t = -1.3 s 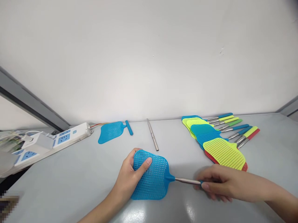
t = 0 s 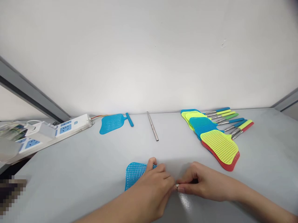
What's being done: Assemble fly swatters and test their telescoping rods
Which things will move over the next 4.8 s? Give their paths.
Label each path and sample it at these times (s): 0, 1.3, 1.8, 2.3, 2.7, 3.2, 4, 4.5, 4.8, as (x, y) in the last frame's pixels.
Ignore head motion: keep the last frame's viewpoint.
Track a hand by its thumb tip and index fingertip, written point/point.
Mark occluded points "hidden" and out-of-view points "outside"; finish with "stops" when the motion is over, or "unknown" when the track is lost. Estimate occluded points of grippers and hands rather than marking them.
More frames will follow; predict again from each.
blue telescopic fly swatter: (142, 178) (140, 187) (139, 180) (138, 179) (137, 176) (137, 176) (137, 168) (137, 170) (135, 172)
left hand: (168, 190)/(170, 200) (167, 187)/(160, 197) (170, 195)/(171, 194) (167, 193)/(168, 199) (166, 187)/(165, 198) (167, 185)/(163, 197) (167, 179)/(162, 185) (173, 190)/(179, 179) (168, 185)/(171, 189)
right hand: (181, 190)/(199, 188) (185, 189)/(197, 194) (181, 192)/(184, 202) (180, 193)/(198, 195) (181, 188)/(199, 186) (182, 187)/(200, 185) (184, 181)/(192, 194) (181, 182)/(186, 197) (178, 180)/(183, 195)

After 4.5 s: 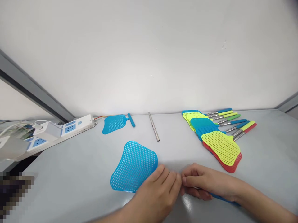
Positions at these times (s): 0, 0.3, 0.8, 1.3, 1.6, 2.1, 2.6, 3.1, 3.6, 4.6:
blue telescopic fly swatter: (138, 169) (136, 171) (135, 168) (135, 167) (134, 167) (134, 166) (133, 164) (131, 163) (129, 169) (131, 156)
left hand: (174, 189)/(179, 179) (169, 184)/(172, 189) (165, 180)/(171, 187) (172, 179)/(169, 185) (172, 178)/(169, 184) (172, 177)/(167, 183) (171, 176)/(165, 181) (170, 174)/(165, 179) (166, 181)/(169, 188) (173, 180)/(170, 178)
right hand: (182, 181)/(186, 197) (178, 180)/(184, 195) (180, 177)/(186, 193) (184, 176)/(189, 192) (184, 175)/(191, 191) (185, 175)/(191, 190) (186, 173)/(192, 188) (185, 173)/(190, 189) (182, 178)/(191, 193) (184, 179)/(199, 195)

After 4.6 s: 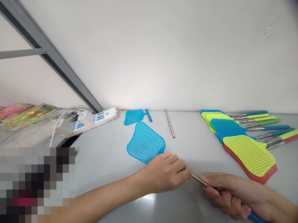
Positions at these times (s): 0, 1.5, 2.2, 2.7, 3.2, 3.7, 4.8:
blue telescopic fly swatter: (148, 146) (144, 148) (138, 152) (135, 150) (134, 148) (134, 146) (134, 144)
left hand: (187, 174)/(185, 172) (184, 166)/(176, 168) (189, 171)/(180, 173) (187, 169)/(182, 169) (184, 169)/(180, 166) (183, 168)/(180, 163) (182, 167)/(176, 162)
right hand: (199, 175)/(215, 195) (204, 174)/(211, 183) (201, 172)/(210, 188) (203, 170)/(212, 189) (204, 169)/(213, 189) stops

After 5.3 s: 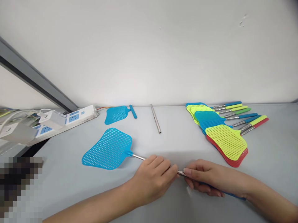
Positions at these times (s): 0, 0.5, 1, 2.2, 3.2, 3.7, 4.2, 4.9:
blue telescopic fly swatter: (111, 149) (113, 149) (113, 152) (107, 148) (110, 151) (106, 153) (106, 147) (107, 145)
left hand: (175, 173)/(175, 168) (175, 174)/(175, 168) (177, 175)/(167, 175) (178, 174)/(160, 172) (175, 172)/(167, 174) (174, 171)/(164, 173) (174, 170)/(161, 170) (176, 170)/(160, 169)
right hand: (185, 169)/(192, 187) (184, 169)/(191, 188) (184, 169)/(191, 188) (185, 169)/(192, 189) (186, 174)/(185, 187) (188, 176)/(190, 189) (187, 173)/(183, 185) (187, 175)/(185, 187)

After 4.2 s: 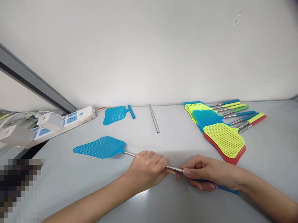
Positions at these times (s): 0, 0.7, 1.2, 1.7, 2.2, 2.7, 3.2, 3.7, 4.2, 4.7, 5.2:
blue telescopic fly swatter: (104, 147) (105, 145) (104, 143) (106, 142) (114, 143) (109, 146) (108, 148) (108, 144) (105, 142) (105, 143) (108, 142)
left hand: (172, 169)/(159, 169) (174, 168)/(158, 167) (174, 167)/(156, 166) (170, 165)/(158, 165) (171, 175)/(173, 173) (172, 174)/(171, 171) (173, 174)/(169, 172) (172, 174)/(166, 171) (172, 171)/(161, 169) (172, 172)/(164, 168) (172, 170)/(163, 168)
right hand: (184, 171)/(181, 183) (185, 172)/(183, 184) (185, 173)/(182, 185) (184, 172)/(181, 182) (179, 178)/(185, 189) (179, 171)/(183, 188) (178, 172)/(184, 192) (177, 171)/(184, 189) (179, 171)/(187, 186) (180, 171)/(188, 187) (180, 171)/(185, 186)

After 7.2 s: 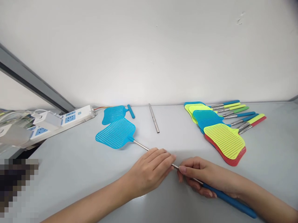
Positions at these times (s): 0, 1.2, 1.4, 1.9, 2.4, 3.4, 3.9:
blue telescopic fly swatter: (118, 134) (104, 147) (103, 145) (101, 142) (102, 139) (104, 141) (106, 138)
left hand: (170, 168)/(177, 159) (176, 179)/(170, 172) (175, 179)/(170, 170) (171, 178)/(164, 167) (169, 175)/(158, 167) (170, 172)/(158, 166) (170, 171)/(158, 166)
right hand: (181, 168)/(183, 182) (180, 177)/(188, 195) (179, 176)/(187, 194) (180, 175)/(187, 193) (181, 174)/(187, 192) (182, 174)/(187, 191) (182, 174)/(185, 189)

